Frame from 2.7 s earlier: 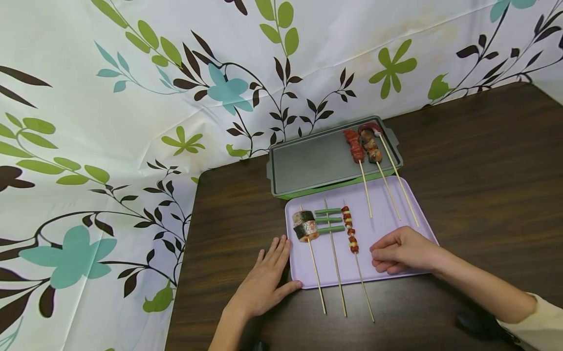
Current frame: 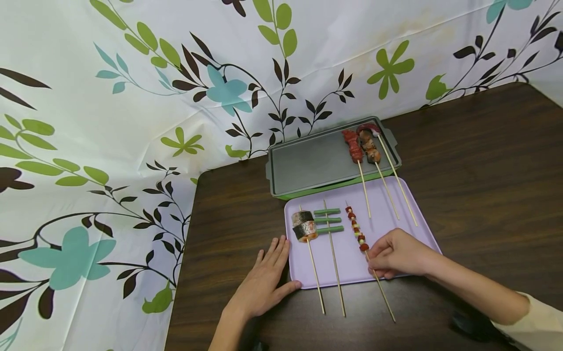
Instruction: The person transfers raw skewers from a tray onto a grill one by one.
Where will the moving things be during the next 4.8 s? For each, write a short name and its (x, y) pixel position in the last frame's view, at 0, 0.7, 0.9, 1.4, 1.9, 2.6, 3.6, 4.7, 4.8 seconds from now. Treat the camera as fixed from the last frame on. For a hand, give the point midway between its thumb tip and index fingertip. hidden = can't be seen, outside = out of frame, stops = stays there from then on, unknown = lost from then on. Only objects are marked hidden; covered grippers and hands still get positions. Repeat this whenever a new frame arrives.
red and yellow vegetable skewer: (360, 236) (352, 235) (350, 231) (349, 195) (346, 170) (341, 159) stops
right hand: (368, 268) (366, 269) (364, 265) (361, 228) (354, 195) (345, 178) (345, 173) (346, 179) (346, 180)

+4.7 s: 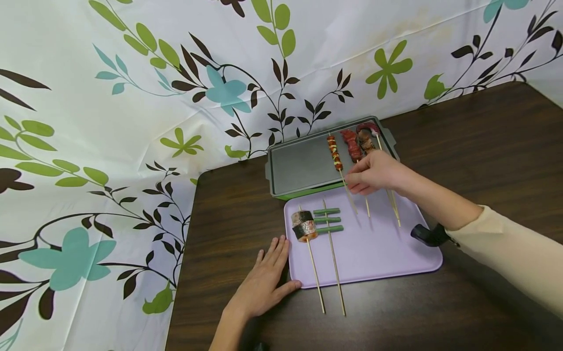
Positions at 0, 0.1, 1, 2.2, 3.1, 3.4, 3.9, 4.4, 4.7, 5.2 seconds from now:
green bean skewer: (329, 228) (329, 228) (329, 228) (329, 228) (329, 227) (329, 227) (328, 225) (319, 218) (320, 198) (323, 171)
right hand: (345, 178) (345, 179) (356, 243) (336, 264) (331, 268) (333, 268) (335, 269) (330, 261) (331, 241) (333, 208)

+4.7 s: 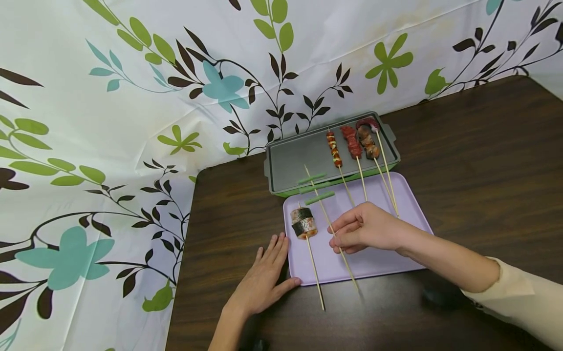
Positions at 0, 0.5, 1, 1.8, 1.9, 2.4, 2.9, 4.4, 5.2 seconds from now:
green bean skewer: (319, 196) (322, 168) (321, 163) (318, 160) stops
right hand: (330, 239) (332, 206) (327, 188) (322, 183) (322, 183) (323, 180) (324, 180) (332, 219) (331, 259)

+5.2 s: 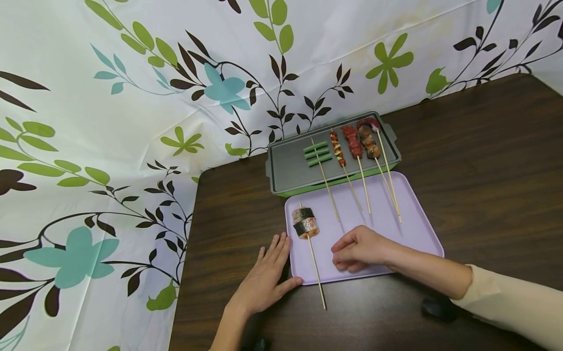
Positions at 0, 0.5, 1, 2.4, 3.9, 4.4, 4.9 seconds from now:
dark-skinned fish chunk skewer: (306, 226) (306, 226) (306, 226) (308, 225) (308, 223) (299, 203) (300, 177)
right hand: (331, 259) (322, 260) (313, 264) (313, 268) (319, 266) (309, 244) (303, 212)

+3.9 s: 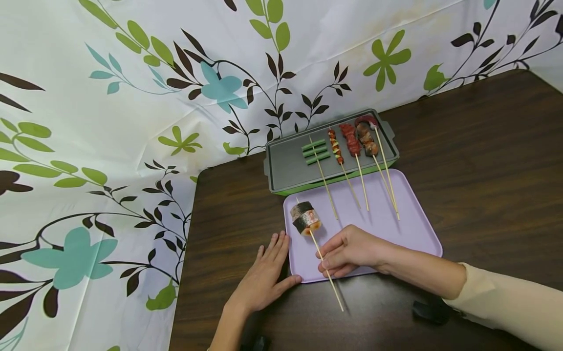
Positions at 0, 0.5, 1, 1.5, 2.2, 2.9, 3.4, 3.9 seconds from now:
dark-skinned fish chunk skewer: (306, 221) (297, 201) (298, 176) (295, 169) (292, 162) stops
right hand: (318, 264) (307, 243) (301, 210) (294, 195) (290, 189) (292, 191) stops

